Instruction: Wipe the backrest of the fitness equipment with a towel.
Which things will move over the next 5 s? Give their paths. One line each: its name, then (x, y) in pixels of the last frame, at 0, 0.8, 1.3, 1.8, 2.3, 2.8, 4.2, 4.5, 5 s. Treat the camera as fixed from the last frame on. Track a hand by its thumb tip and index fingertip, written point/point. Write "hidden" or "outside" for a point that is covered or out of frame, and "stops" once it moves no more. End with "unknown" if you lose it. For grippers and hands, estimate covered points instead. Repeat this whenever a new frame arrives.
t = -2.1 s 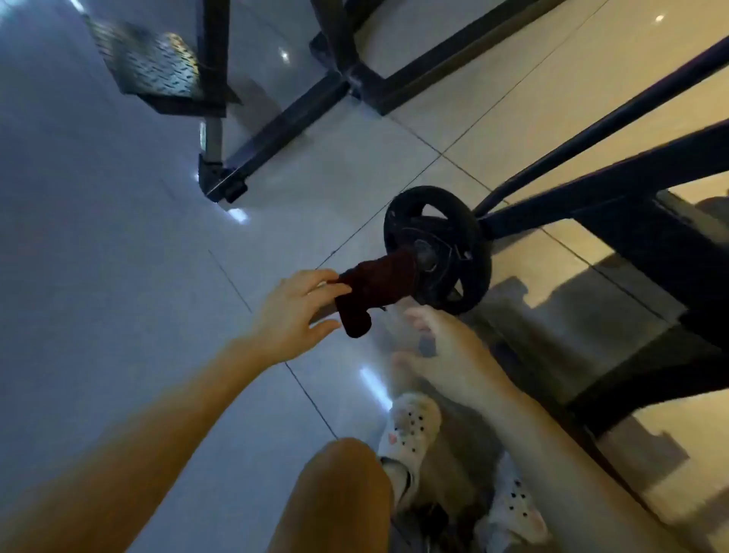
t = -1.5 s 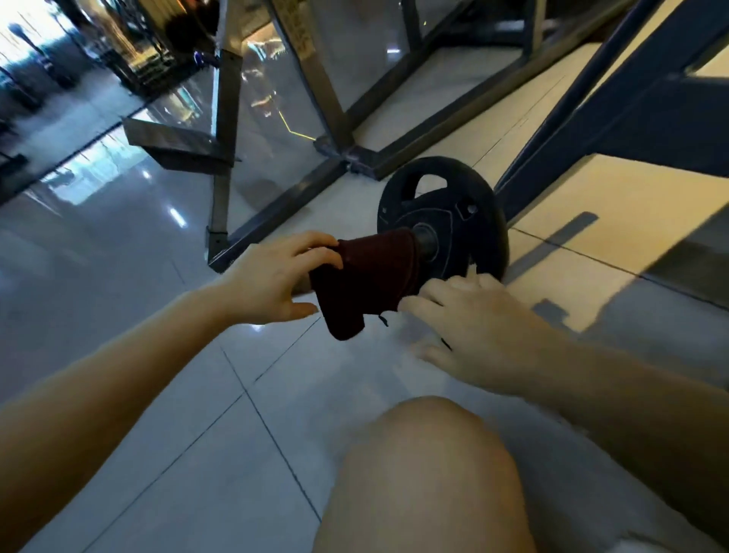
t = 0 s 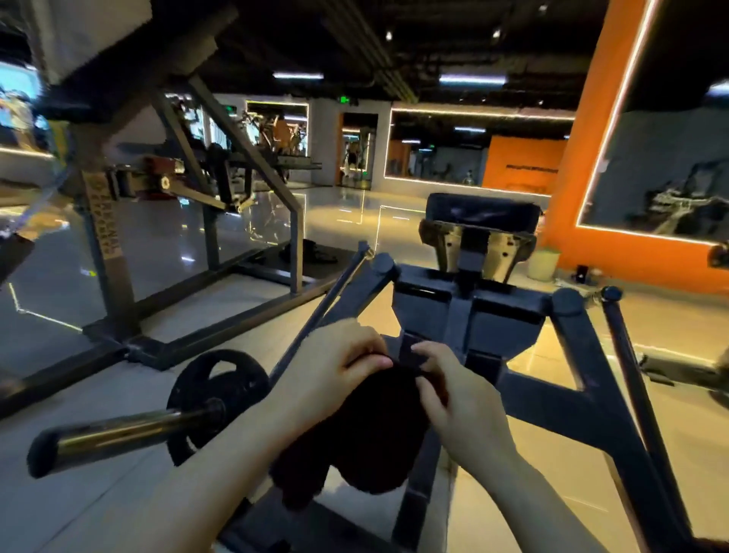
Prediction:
dark maroon towel: (362, 431) (409, 358) (409, 373) (395, 377) (405, 374) (416, 385) (448, 386) (443, 389) (428, 370)
left hand: (388, 357)/(390, 358) (421, 307)/(424, 305) (420, 312)/(422, 309) (431, 316)/(429, 315) (423, 322)/(420, 321) (397, 355)/(403, 339) (390, 377)/(386, 365) (383, 350)/(386, 348) (376, 322)/(377, 332)
right hand: (416, 374)/(406, 346) (435, 313)/(441, 294) (454, 323)/(443, 323) (428, 347)/(439, 336) (445, 342)/(436, 333) (448, 333)/(439, 330) (493, 337)/(496, 332) (503, 329)/(511, 332) (498, 330)/(496, 333)

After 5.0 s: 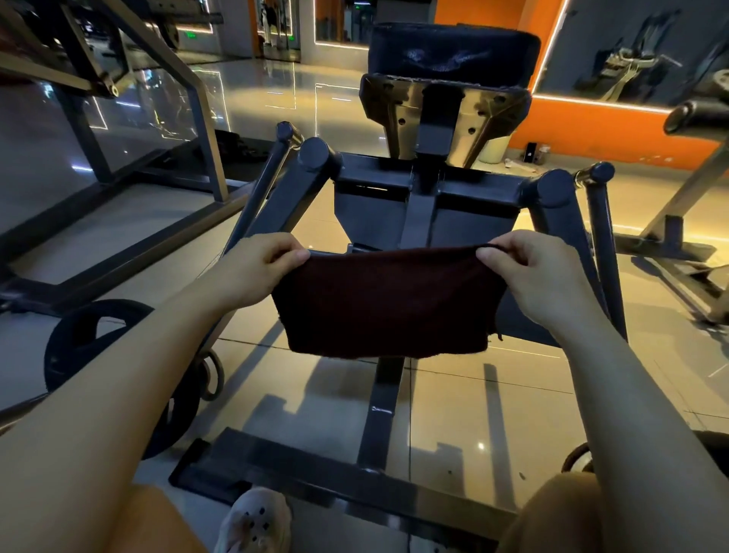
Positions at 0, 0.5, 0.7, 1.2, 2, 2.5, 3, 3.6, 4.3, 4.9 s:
dark maroon towel: (387, 303) (368, 299) (366, 308) (361, 298) (347, 302) (342, 291) (356, 295) (422, 185) (421, 112) (473, 110)
left hand: (310, 249)/(312, 265) (301, 270)/(300, 259) (295, 251)/(297, 244) (289, 249)/(287, 245) (278, 247)/(280, 245) (272, 245)/(272, 240) (279, 253)/(277, 253) (325, 169)/(332, 156) (338, 144)/(333, 123) (400, 72)/(385, 6)
right hand: (481, 243)/(477, 247) (466, 257)/(458, 261) (446, 270)/(447, 264) (451, 262)/(453, 268) (431, 271)/(434, 261) (429, 261)/(435, 253) (442, 258)/(446, 254) (522, 84)/(511, 77) (404, 74)/(428, 12) (462, 38)/outside

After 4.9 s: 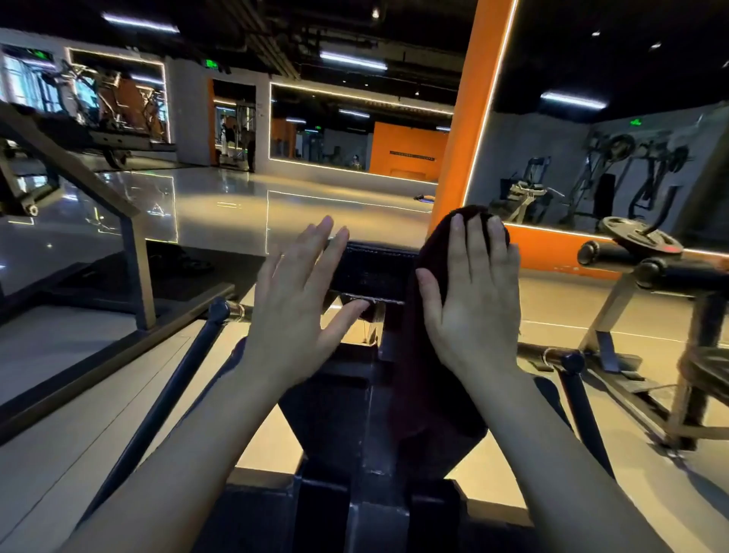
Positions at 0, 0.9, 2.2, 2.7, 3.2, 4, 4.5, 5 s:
dark maroon towel: (447, 336) (445, 378) (441, 363) (447, 354) (453, 345) (442, 334) (365, 317) (447, 331)
left hand: (361, 297)/(341, 230) (370, 288)/(351, 232) (319, 298)/(288, 241) unknown
right hand: (427, 264)/(464, 217) (432, 341)/(486, 297) (413, 323)/(406, 267) unknown

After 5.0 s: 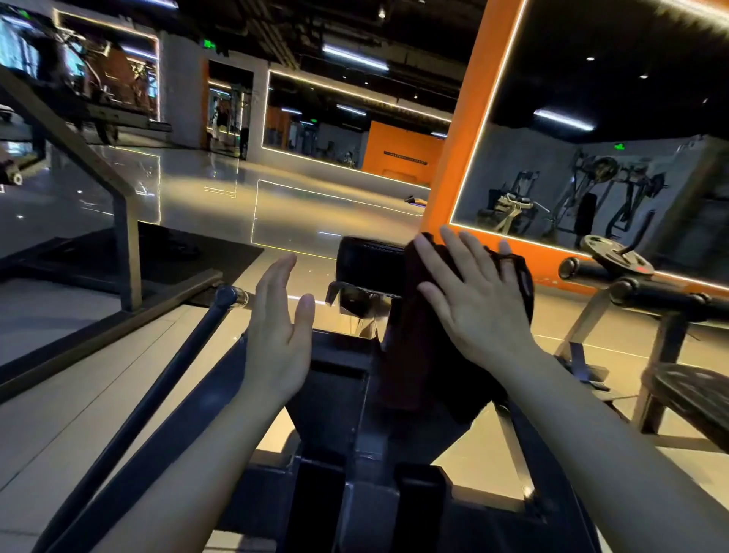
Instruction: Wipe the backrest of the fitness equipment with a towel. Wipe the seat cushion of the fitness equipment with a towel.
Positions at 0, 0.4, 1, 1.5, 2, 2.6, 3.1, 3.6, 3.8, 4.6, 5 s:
dark maroon towel: (450, 327) (396, 309) (466, 336) (377, 321) (457, 334) (419, 320) (533, 449) outside hidden hidden hidden
left hand: (309, 295)/(295, 254) (324, 287)/(303, 248) (328, 287)/(307, 249) (329, 281)/(300, 245) (330, 273)/(303, 251) (331, 289)/(297, 249) (363, 370)/(352, 320) outside unknown
right hand: (424, 278)/(423, 236) (340, 237)/(361, 199) (446, 296)/(460, 248) (333, 268)/(337, 225) (459, 282)/(478, 243) (399, 301)/(385, 256) (537, 373)/(532, 333) outside unknown

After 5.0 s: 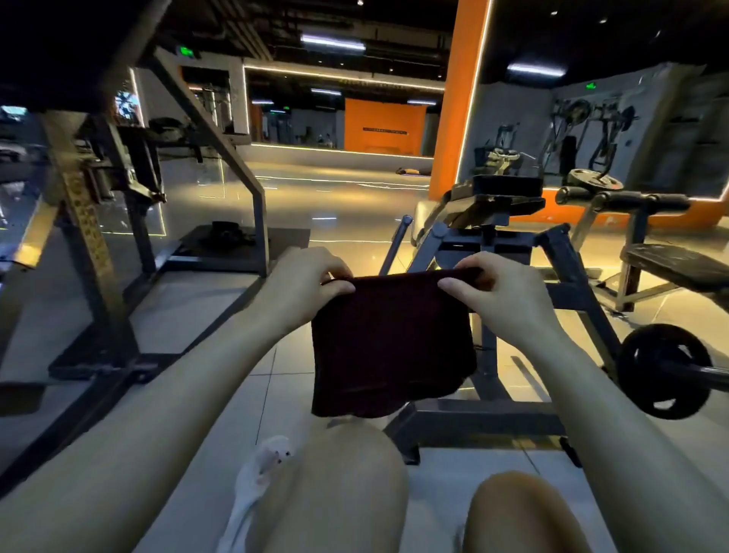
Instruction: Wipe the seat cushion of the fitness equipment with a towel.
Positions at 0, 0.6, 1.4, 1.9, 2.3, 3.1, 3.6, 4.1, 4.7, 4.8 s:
dark maroon towel: (392, 340) (273, 314) (315, 253) (348, 236) (377, 208) (460, 202) (449, 196) (445, 198) (453, 188) (453, 189)
left hand: (353, 285)/(352, 278) (230, 287)/(236, 283) (289, 223)/(295, 223) (333, 210)/(338, 209) (366, 194)/(369, 192) (427, 192)/(434, 184) (445, 193)/(456, 180) stops
right hand: (444, 274)/(450, 266) (331, 284)/(332, 282) (365, 229)/(367, 227) (393, 211)/(396, 209) (404, 194)/(418, 179) (468, 180)/(483, 168) (456, 184)/(469, 169) (452, 190)/(462, 175) (459, 176)/(471, 165) (459, 174)/(472, 162)

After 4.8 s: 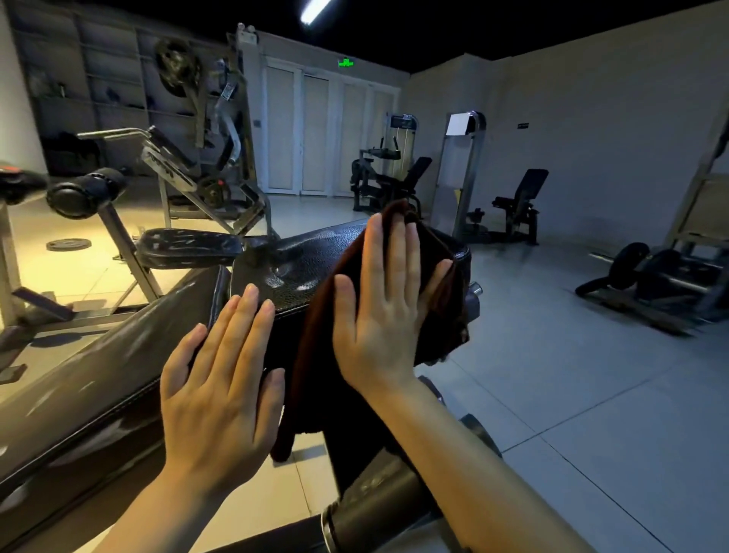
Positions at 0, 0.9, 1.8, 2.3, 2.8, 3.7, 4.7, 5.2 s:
dark maroon towel: (376, 319) (422, 313) (402, 331) (366, 345) (395, 351) (336, 353) (404, 334) (330, 346)
left hand: (276, 353)/(263, 293) (275, 353)/(261, 294) (277, 354)/(264, 297) (271, 356)/(255, 293) (259, 373)/(243, 318) (254, 383)/(235, 322) (257, 385)/(231, 321) (257, 388)/(229, 322)
right hand: (346, 265)/(380, 215) (447, 222)/(472, 189) (413, 250)/(421, 213) (296, 326)/(301, 264) (374, 288)/(404, 229) (272, 327)/(277, 259) (374, 301)/(390, 240) (260, 324)/(281, 248)

